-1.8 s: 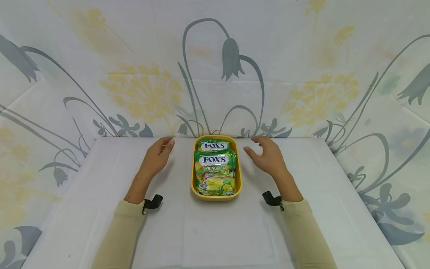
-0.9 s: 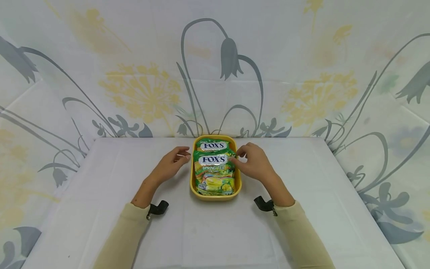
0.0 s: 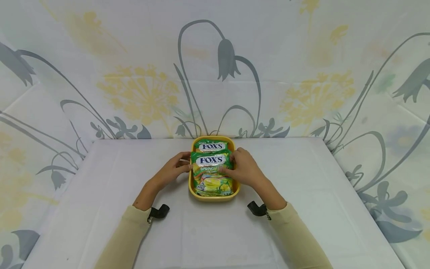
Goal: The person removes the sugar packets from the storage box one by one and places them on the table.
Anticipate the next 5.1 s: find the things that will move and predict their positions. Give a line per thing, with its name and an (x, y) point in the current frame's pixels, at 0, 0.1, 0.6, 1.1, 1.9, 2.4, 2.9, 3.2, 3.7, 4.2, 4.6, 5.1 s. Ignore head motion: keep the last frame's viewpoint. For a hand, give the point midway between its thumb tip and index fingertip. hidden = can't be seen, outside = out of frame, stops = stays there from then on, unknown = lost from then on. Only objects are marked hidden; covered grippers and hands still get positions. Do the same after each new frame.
green Fox's candy packet: (212, 173) (212, 173) (211, 172) (211, 172) (214, 170) (220, 165) (229, 158) (237, 154) (245, 148) (252, 146) (256, 147) (255, 151)
right hand: (227, 167) (226, 167) (224, 166) (223, 164) (225, 163) (230, 158) (240, 149) (247, 146) (257, 141) (265, 138) (268, 140) (267, 144)

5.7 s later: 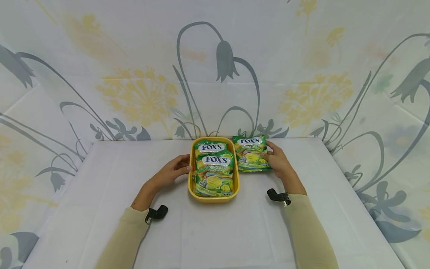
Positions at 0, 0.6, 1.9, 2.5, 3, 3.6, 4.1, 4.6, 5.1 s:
right hand: (264, 146) (265, 149) (248, 147) (235, 155) (229, 161) (223, 177) (220, 168) (222, 164) (224, 163)

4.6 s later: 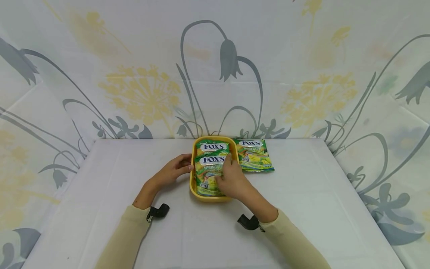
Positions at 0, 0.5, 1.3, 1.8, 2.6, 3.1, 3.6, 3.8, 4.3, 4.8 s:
green Fox's candy packet: (214, 174) (213, 174) (213, 174) (213, 174) (216, 168) (224, 161) (237, 154) (242, 152) (255, 147) (264, 146)
right hand: (224, 164) (225, 162) (224, 163) (223, 164) (229, 158) (237, 151) (249, 145) (254, 143) (268, 138) (277, 137)

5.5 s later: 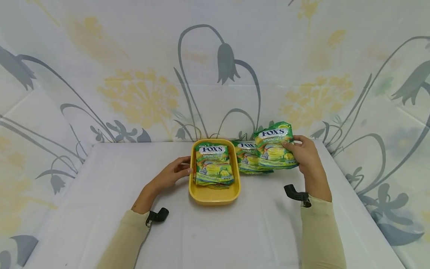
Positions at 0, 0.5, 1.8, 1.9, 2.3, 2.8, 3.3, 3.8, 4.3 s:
green Fox's candy packet: (276, 147) (284, 147) (286, 155) stops
right hand: (287, 139) (296, 139) (302, 146) (301, 147) (302, 148) (300, 148) (293, 141) (280, 137) (267, 136)

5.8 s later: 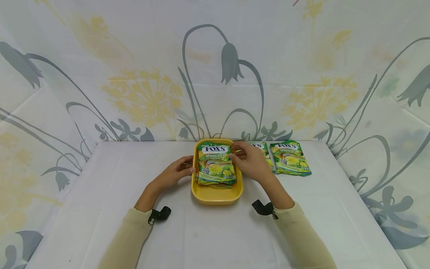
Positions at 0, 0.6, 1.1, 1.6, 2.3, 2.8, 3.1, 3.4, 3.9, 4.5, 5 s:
green Fox's candy packet: (216, 164) (216, 164) (216, 164) (214, 164) (214, 165) (215, 165) (216, 165) (218, 164) (223, 163) (237, 169) (252, 172)
right hand: (231, 151) (222, 158) (220, 160) (223, 161) (222, 159) (227, 160) (227, 159) (230, 158) (236, 159) (250, 164) (266, 168)

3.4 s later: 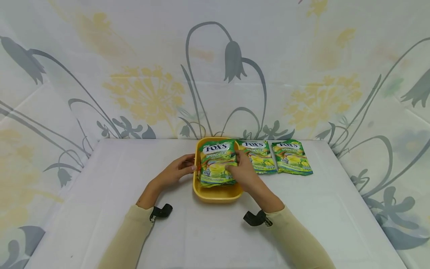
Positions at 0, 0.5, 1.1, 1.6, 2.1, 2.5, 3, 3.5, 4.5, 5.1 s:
green Fox's candy packet: (219, 162) (224, 162) (238, 168) (254, 171) (263, 177) (268, 183) (264, 192) (264, 195) (266, 199) (265, 199)
right hand: (231, 157) (238, 158) (252, 163) (268, 167) (276, 173) (280, 178) (274, 187) (273, 190) (277, 199) (281, 190)

